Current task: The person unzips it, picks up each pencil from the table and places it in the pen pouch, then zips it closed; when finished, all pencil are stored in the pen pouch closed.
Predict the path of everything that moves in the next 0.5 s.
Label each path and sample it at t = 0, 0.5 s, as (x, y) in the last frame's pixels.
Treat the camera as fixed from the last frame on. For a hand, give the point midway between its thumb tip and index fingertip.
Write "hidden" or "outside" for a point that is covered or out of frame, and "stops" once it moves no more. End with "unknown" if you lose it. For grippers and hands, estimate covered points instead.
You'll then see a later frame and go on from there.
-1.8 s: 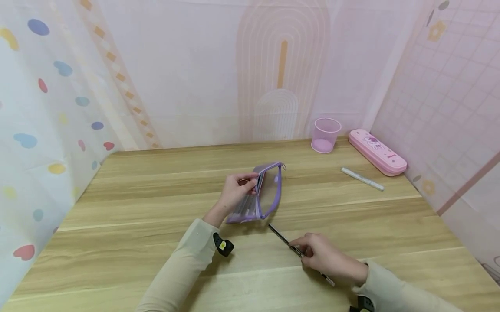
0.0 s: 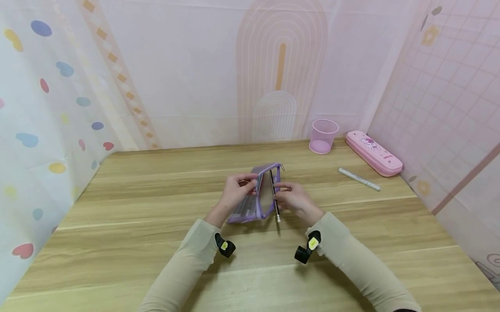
black pencil: (275, 196) (265, 198)

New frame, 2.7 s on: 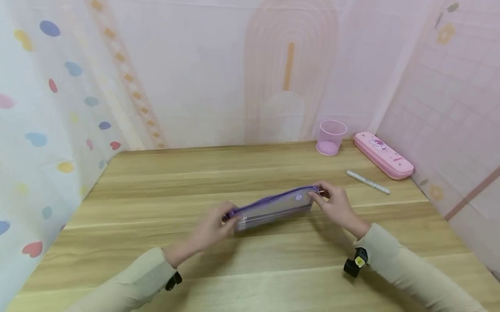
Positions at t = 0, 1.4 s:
purple mesh pen pouch: (273, 208) (261, 193)
left hand: (230, 217) (296, 188)

